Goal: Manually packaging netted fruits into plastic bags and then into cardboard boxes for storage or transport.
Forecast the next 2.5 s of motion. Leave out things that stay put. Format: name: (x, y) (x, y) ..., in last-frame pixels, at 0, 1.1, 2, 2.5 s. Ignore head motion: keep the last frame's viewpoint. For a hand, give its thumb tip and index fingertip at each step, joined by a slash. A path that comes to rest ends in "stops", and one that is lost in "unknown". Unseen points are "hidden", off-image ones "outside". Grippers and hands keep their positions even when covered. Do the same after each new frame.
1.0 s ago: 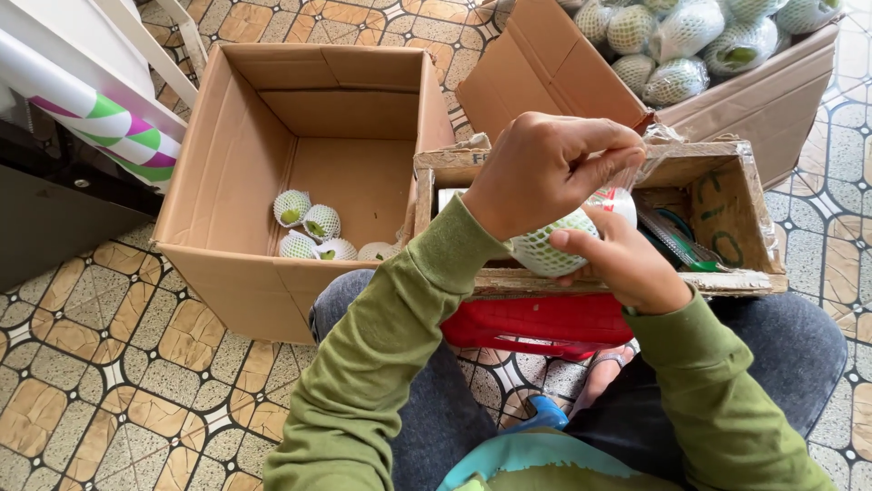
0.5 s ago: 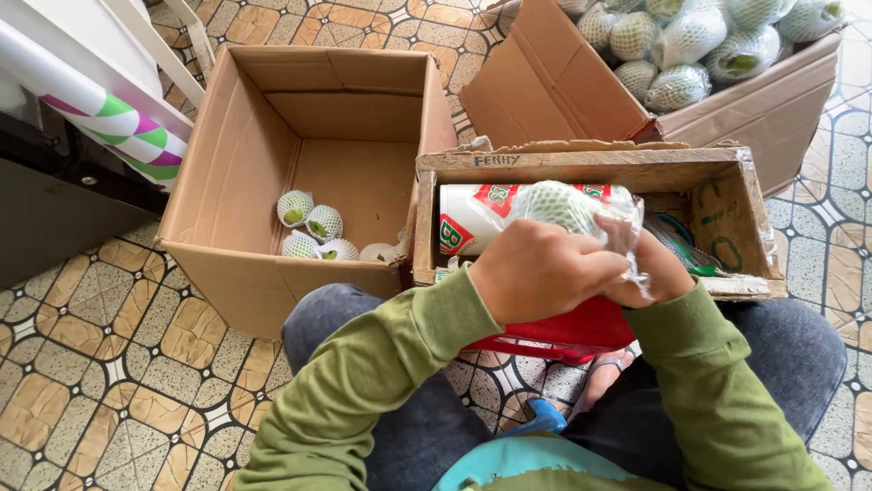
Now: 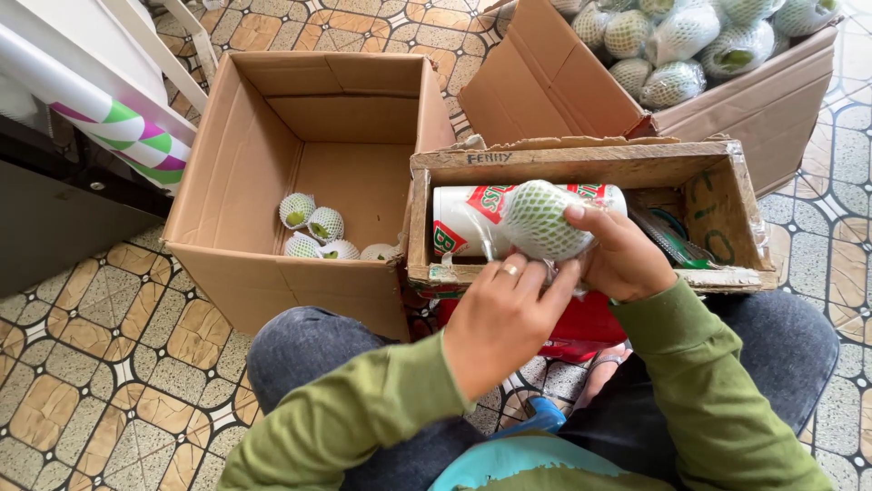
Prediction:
green netted fruit in clear plastic bag: (546, 221) (546, 195) (561, 195) (562, 185)
left hand: (555, 285)/(578, 263) (568, 204)/(522, 176) (537, 245)/(505, 209) (565, 222)/(546, 169)
right hand: (569, 202)/(533, 214) (608, 226)/(593, 246) (561, 208)/(570, 175) (589, 232)/(591, 183)

